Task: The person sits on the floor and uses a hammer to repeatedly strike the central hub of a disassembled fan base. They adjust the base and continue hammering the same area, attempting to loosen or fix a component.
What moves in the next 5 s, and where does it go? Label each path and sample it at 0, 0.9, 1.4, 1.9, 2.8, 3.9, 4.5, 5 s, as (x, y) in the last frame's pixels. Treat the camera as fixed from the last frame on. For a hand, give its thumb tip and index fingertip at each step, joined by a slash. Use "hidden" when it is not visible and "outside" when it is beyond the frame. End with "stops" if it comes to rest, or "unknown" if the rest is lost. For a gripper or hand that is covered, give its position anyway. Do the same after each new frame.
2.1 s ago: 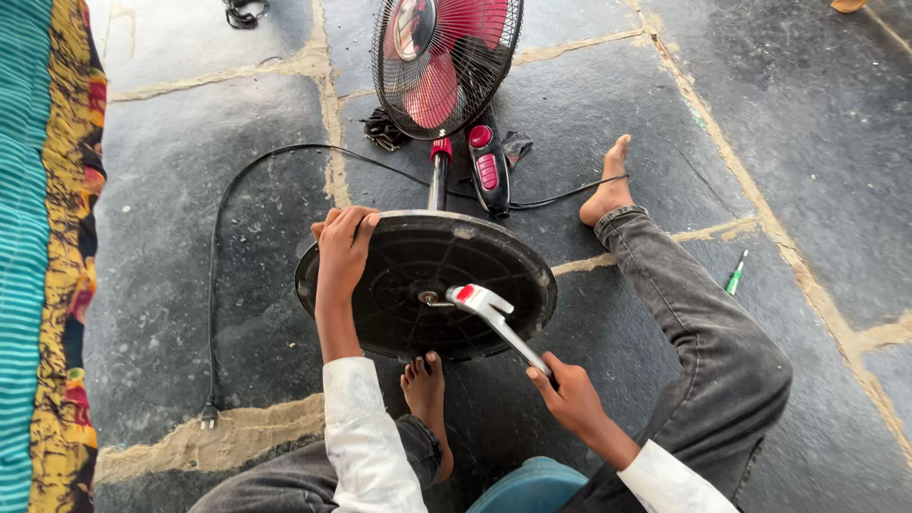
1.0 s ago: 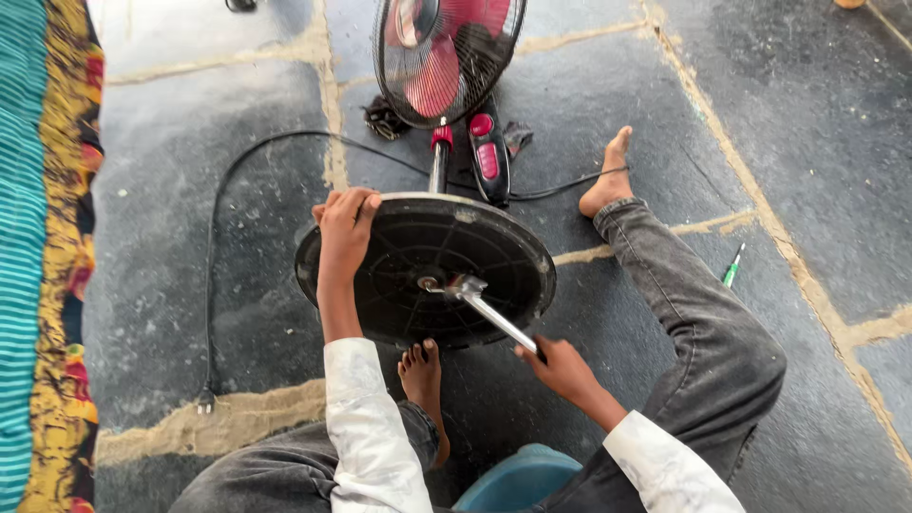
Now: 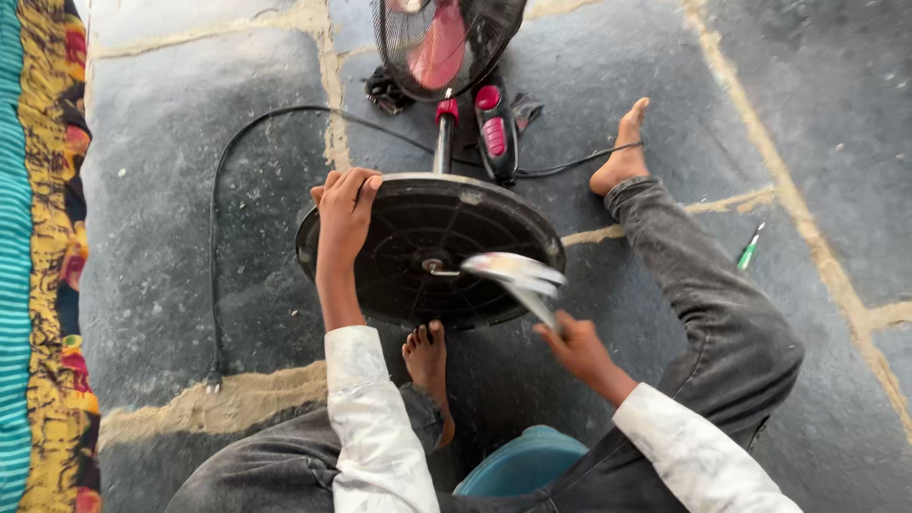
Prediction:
claw hammer with black grip: (536, 304) (564, 313) (588, 281) (585, 282) (571, 307) stops
round black fan base with pole: (432, 252) (437, 258) (433, 269) (440, 298) (396, 372) (399, 366) (406, 368) (452, 357)
left hand: (381, 183)/(377, 188) (381, 182)/(377, 189) (384, 185)/(377, 202) (360, 237)/(382, 245) (227, 418)/(204, 409) (230, 430)/(230, 412) (225, 431)/(263, 411) (276, 388)/(315, 387)
right hand: (539, 332)/(554, 339) (567, 341)/(578, 344) (585, 286)/(585, 299) (587, 291)/(589, 302) (565, 309)/(580, 312) (420, 305)/(426, 286) (424, 310)/(426, 297) (465, 305)/(469, 291)

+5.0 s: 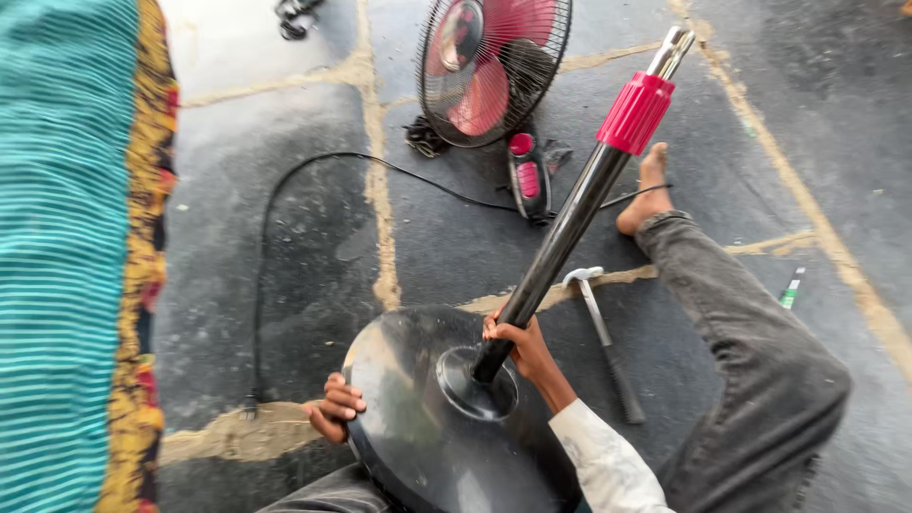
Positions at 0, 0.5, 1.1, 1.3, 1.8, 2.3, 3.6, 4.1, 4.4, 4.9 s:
round black fan base with pole: (477, 383) (484, 330) (480, 322) (475, 319) (481, 357) (490, 350) (476, 312) (482, 329) (490, 329) (487, 321)
left hand: (305, 411)/(342, 411) (387, 343)/(373, 326) (398, 300)/(402, 240) (513, 275)/(456, 228) (507, 246)/(470, 242) (507, 252)/(479, 237) (493, 209)/(461, 183) (496, 206)/(462, 181) (492, 210)/(456, 185) (488, 209)/(456, 182)
right hand: (491, 331)/(494, 317) (487, 298)/(496, 286) (464, 311)/(470, 306) (469, 304)/(469, 290) (507, 318)/(510, 281) (486, 310)/(492, 278) (471, 372)/(476, 355) outside/(712, 485) (492, 227)/(466, 200) (490, 190)/(454, 161)

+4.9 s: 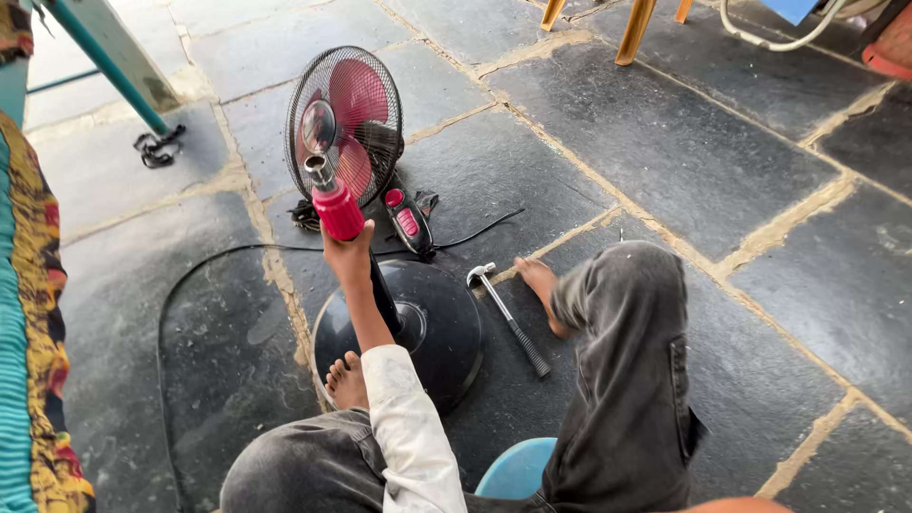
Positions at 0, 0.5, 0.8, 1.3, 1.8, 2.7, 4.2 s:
claw hammer with black grip: (509, 316) (509, 316) (509, 316) (509, 316) (501, 321) (547, 304) (576, 306)
round black fan base with pole: (396, 328) (402, 327) (402, 313) (400, 303) (396, 302) (402, 305) (397, 292)
left hand: (369, 234)/(338, 221) (365, 232)/(341, 220) (363, 232)/(342, 224) (374, 229)/(355, 223) (379, 230)/(357, 222) (380, 231)/(360, 224) (380, 252)/(363, 248)
right hand: (374, 229)/(336, 211) (586, 313)/(576, 274) (553, 277)/(561, 257) (562, 235)/(554, 221) (503, 335)/(521, 324) (537, 306)/(554, 305) (490, 339)/(515, 312)

